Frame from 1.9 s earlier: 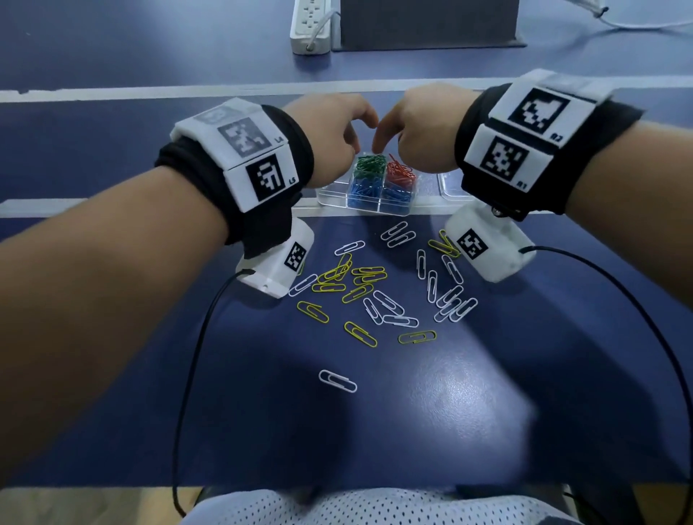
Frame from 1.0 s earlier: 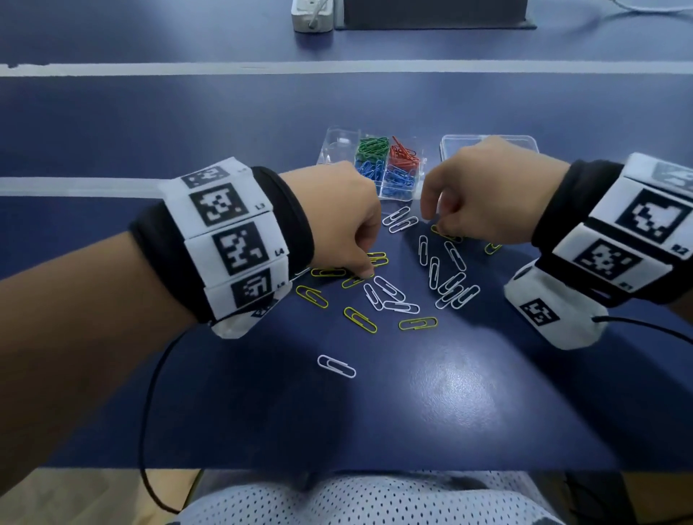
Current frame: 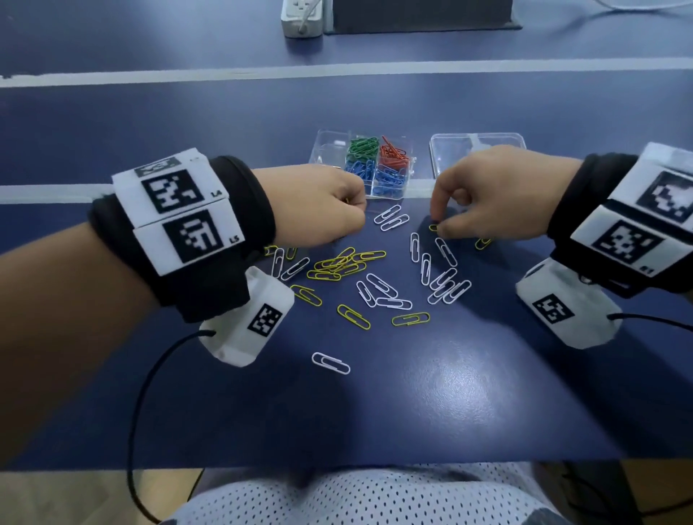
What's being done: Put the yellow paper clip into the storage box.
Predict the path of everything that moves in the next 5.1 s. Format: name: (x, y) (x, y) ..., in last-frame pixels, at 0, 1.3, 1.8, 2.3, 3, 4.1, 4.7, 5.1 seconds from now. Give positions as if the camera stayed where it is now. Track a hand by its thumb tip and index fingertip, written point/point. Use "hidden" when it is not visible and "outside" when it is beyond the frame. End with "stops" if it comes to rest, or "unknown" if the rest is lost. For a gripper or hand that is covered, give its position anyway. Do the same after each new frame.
yellow paper clip: (410, 319) (410, 319) (410, 319) (410, 319) (405, 333) hidden hidden hidden
left hand: (354, 217)/(354, 225) (385, 211)/(373, 219) (333, 247)/(310, 244) (335, 254)/(322, 255) (313, 128)/(338, 134) (313, 159)/(319, 124) (294, 188)/(304, 175) (273, 245)/(274, 228)
right hand: (433, 221)/(434, 220) (479, 244)/(486, 242) (482, 251)/(496, 241) (447, 277)/(465, 269) (399, 330)/(420, 321) (323, 154)/(337, 154) (327, 183)/(317, 194) (321, 273)/(308, 269)

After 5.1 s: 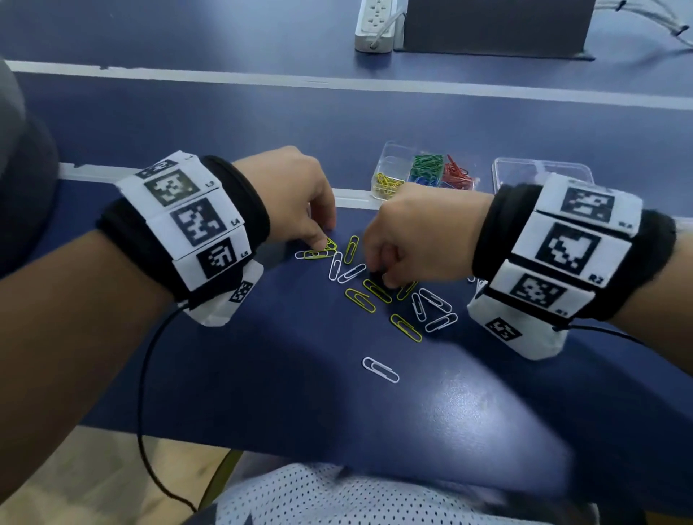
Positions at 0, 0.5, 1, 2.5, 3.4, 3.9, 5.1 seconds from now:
left hand: (333, 247)/(334, 231) (332, 234)/(324, 230) (320, 220)/(341, 222) (332, 227)/(321, 234) (372, 182)/(388, 186) (415, 113)/(408, 131) (371, 120)/(369, 137)
right hand: (378, 280)/(364, 274) (370, 226)/(344, 238) (352, 252)/(358, 246) (399, 225)/(400, 240) (400, 204)/(420, 222) (403, 147)/(395, 157) (386, 126)/(368, 131)

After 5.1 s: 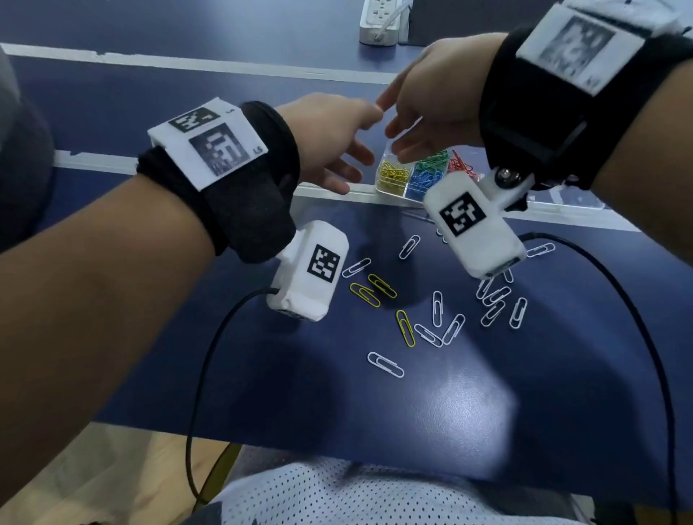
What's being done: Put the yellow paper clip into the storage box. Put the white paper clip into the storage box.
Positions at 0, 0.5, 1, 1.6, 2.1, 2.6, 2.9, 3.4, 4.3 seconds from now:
yellow paper clip: (405, 328) (405, 328) (405, 328) (413, 319) (404, 152) hidden hidden hidden hidden
white paper clip: (409, 247) (409, 247) (409, 247) (409, 247) (409, 247) (409, 247) (409, 247) (426, 252) hidden
left hand: (379, 111)/(375, 130) (378, 280)/(371, 268) (360, 290)/(353, 288) (392, 169)/(390, 177) (387, 155)/(386, 149) (394, 191)/(386, 169) (420, 225)/(403, 227) (432, 245)/(424, 230) (518, 244)/(508, 235)
right hand: (393, 119)/(374, 123) (384, 262)/(390, 259) (393, 286)/(386, 289) (413, 307)/(410, 312) (408, 148)/(402, 146) (474, 191)/(453, 197) (460, 224)/(438, 225) (460, 238)/(465, 245) (541, 252)/(546, 251)

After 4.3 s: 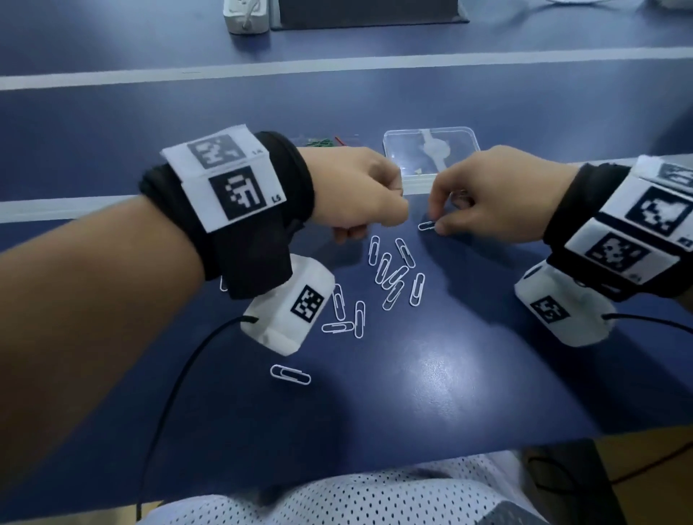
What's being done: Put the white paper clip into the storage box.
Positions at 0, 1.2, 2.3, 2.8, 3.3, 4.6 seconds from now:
white paper clip: (428, 225) (386, 209) (386, 209) (386, 209) hidden (386, 217)
white paper clip: (218, 275) (218, 275) (218, 275) (210, 252) hidden hidden
left hand: (396, 224)/(386, 217) (346, 194)/(359, 189) (245, 285)/(237, 260) (213, 242)/(245, 242) (258, 149)/(268, 108) (258, 288)/(273, 267)
right hand: (433, 225)/(436, 223) (403, 258)/(409, 257) (355, 191)/(359, 183) (313, 115)/(293, 130) (280, 130)/(272, 105) (392, 215)/(367, 222)

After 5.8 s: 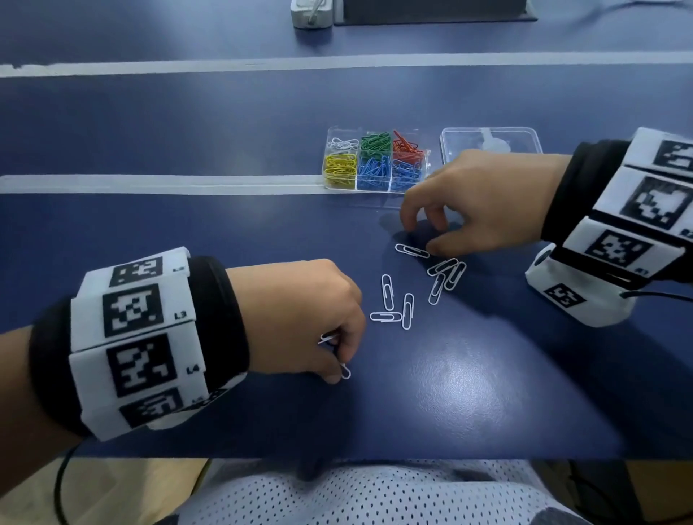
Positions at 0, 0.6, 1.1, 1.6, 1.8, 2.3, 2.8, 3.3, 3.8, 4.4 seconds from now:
white paper clip: (388, 292) (388, 292) (385, 290) (368, 207) (329, 132) hidden hidden hidden hidden hidden
left hand: (355, 371)/(351, 357) (360, 293)/(370, 305) (403, 293)/(411, 280) (369, 211)/(359, 210) (330, 138)/(338, 142) (337, 105)/(342, 123) (344, 89)/(351, 77) (338, 81)/(338, 54) (326, 101)/(359, 81) (319, 126)/(348, 110)
right hand: (419, 250)/(404, 235) (417, 229)/(409, 238) (429, 271)/(432, 264) (428, 239)/(437, 240) (420, 181)/(400, 184) (347, 94)/(344, 106) (338, 84)/(338, 97) (363, 96)/(359, 108) (413, 138)/(387, 143) (413, 152)/(394, 163)

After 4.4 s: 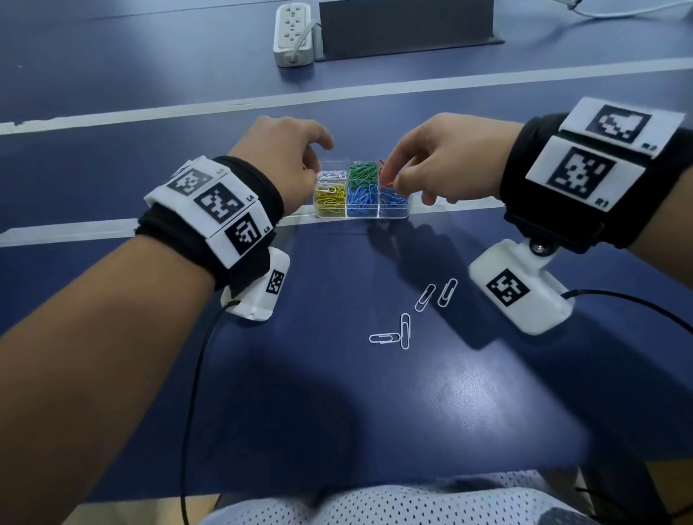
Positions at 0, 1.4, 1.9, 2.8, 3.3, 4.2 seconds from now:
white paper clip: (384, 339) (395, 337) (379, 325) hidden hidden hidden
white paper clip: (405, 331) (405, 331) (405, 331) (393, 307) (345, 278) (349, 279)
white paper clip: (447, 292) (449, 301) (432, 290) (445, 266) hidden hidden
white paper clip: (424, 298) (424, 298) (421, 303) (434, 274) hidden hidden
left hand: (307, 162)/(333, 144) (406, 344)/(395, 317) (391, 322)/(386, 326) (393, 301)/(405, 301) (333, 191)/(356, 187) (348, 285)/(351, 273)
right hand: (397, 180)/(380, 191) (451, 295)/(435, 298) (418, 294)/(404, 302) (435, 282)/(413, 284) (388, 187)/(363, 189) (361, 157)/(341, 158)

